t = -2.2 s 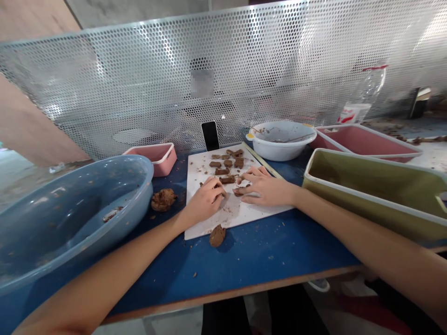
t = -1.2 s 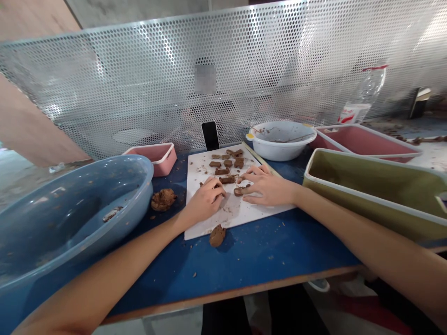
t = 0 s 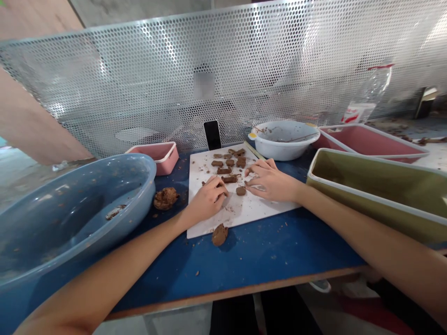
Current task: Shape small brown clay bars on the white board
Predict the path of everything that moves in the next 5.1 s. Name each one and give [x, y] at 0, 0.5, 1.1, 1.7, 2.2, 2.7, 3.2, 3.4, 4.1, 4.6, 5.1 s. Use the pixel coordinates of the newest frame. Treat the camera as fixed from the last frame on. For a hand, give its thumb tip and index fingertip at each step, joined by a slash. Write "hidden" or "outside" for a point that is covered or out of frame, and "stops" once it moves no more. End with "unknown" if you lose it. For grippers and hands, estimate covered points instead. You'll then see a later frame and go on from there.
right hand: [247, 189]/[247, 191] [247, 197]/[246, 195] [242, 196]/[238, 191] [240, 194]/[239, 192] [237, 193]/[239, 194] [240, 194]/[240, 193] [246, 183]/[242, 179] [248, 182]/[244, 182] [248, 183]/[248, 184] [247, 182]/[249, 184] [240, 185]/[238, 186]

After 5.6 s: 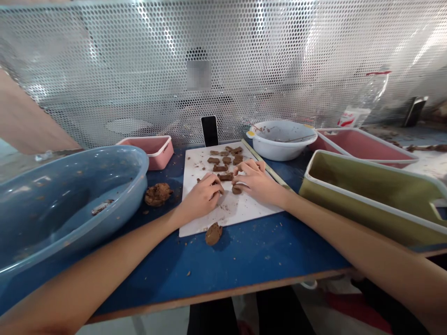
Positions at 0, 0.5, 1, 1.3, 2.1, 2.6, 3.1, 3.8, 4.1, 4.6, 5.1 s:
left hand: [219, 191]/[223, 197] [219, 191]/[223, 197] [221, 192]/[231, 191] [221, 193]/[235, 189] stops
right hand: [234, 185]/[234, 187] [234, 185]/[234, 188] [238, 183]/[236, 184] [240, 184]/[237, 185] [238, 188]/[234, 188] [239, 186]/[236, 186] [240, 188]/[235, 188] stops

